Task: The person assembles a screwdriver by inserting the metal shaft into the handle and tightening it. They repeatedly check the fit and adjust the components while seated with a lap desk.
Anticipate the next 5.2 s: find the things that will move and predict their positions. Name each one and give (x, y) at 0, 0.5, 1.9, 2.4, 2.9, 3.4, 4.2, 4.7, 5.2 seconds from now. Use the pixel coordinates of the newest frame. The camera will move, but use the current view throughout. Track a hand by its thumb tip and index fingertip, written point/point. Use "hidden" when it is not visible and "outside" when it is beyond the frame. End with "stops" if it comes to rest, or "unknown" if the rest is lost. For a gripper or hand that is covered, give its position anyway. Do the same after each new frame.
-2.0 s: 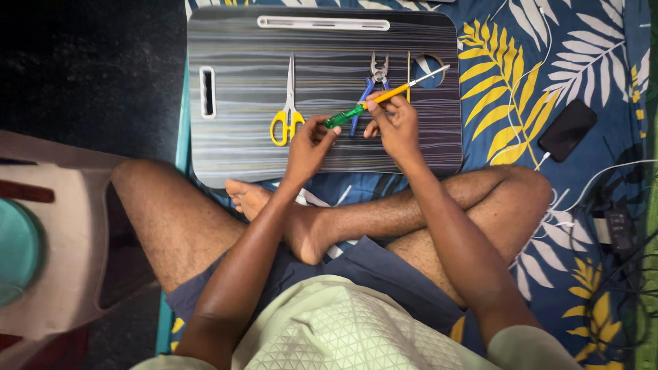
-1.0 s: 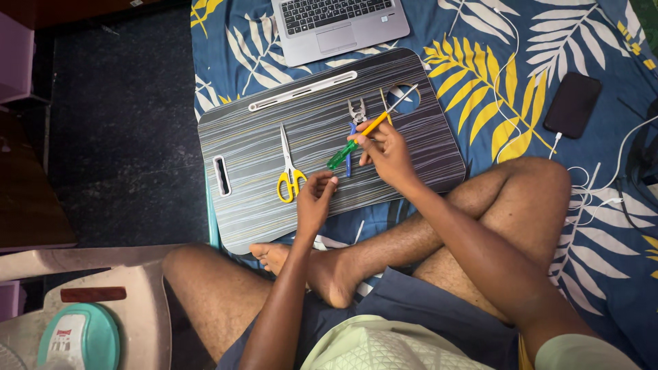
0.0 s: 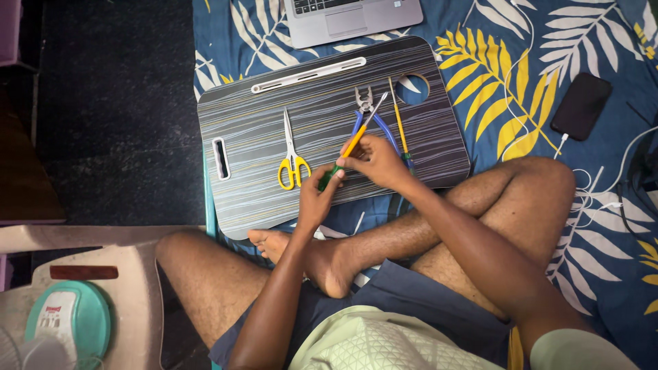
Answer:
screwdriver with green handle and thick yellow shaft: (356, 140) (361, 137) (362, 142) (362, 141) (363, 146) (371, 134) (368, 140) stops
right hand: (340, 162)/(341, 153) (345, 156)/(349, 149) (346, 161)/(345, 158) (347, 160)/(347, 157) (348, 164)/(348, 161) (355, 147)/(356, 147) (349, 160)/(349, 156) (350, 151)/(348, 149) (357, 145)/(357, 143)

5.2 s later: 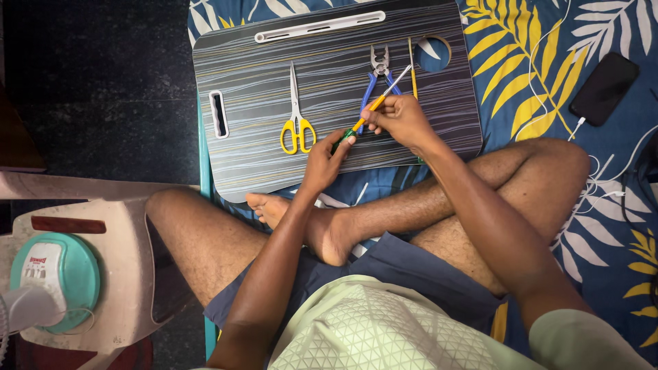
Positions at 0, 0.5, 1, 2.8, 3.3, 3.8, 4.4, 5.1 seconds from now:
screwdriver with green handle and thick yellow shaft: (371, 109) (370, 109) (354, 119) (350, 107) (351, 107) (346, 101) (361, 108) (355, 117)
left hand: (353, 139)/(351, 132) (353, 139)/(350, 141) (355, 138)/(352, 137) (351, 129)/(342, 146) (351, 127)/(343, 144) (345, 125)/(343, 144) (345, 145)/(347, 140) (312, 132)/(318, 131)
right hand: (363, 115)/(363, 113) (361, 115)/(362, 114) (346, 128)/(346, 127) unknown

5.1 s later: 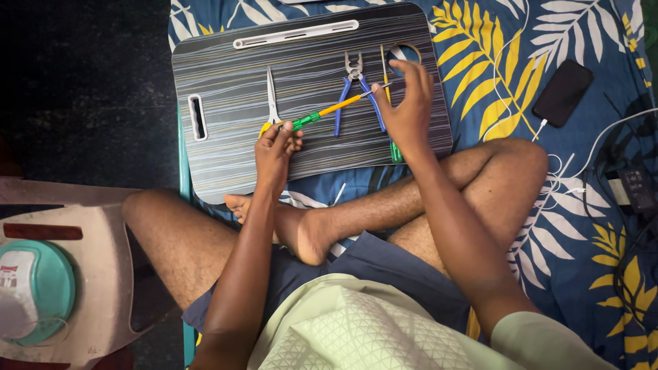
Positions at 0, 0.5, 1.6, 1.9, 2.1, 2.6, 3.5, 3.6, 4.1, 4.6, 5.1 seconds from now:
screwdriver with green handle and thick yellow shaft: (329, 110) (334, 131) (340, 127) stops
right hand: (371, 88)/(387, 67) (318, 138)/(318, 124) (329, 127)/(331, 122) (327, 128)/(329, 124) (325, 129)/(328, 122) (322, 129)/(327, 121) (330, 128)/(333, 122) (329, 130)/(333, 124) (324, 129)/(336, 124) (332, 127)/(333, 122) (327, 128)/(331, 120)

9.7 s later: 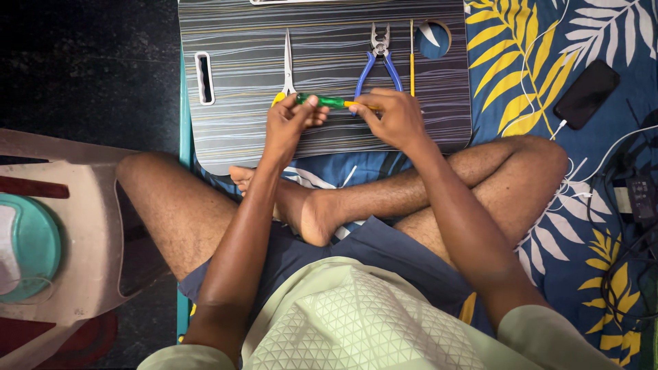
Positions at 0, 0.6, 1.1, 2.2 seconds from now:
screwdriver with green handle and thick yellow shaft: (358, 106) (363, 77) (377, 72) (351, 63)
left hand: (311, 98)/(314, 101) (327, 108)/(330, 98) (326, 107)/(329, 101) (332, 114)/(338, 104)
right hand: (351, 108)/(356, 104) (363, 75)/(355, 91) (376, 74)/(371, 68) (345, 114)/(336, 78)

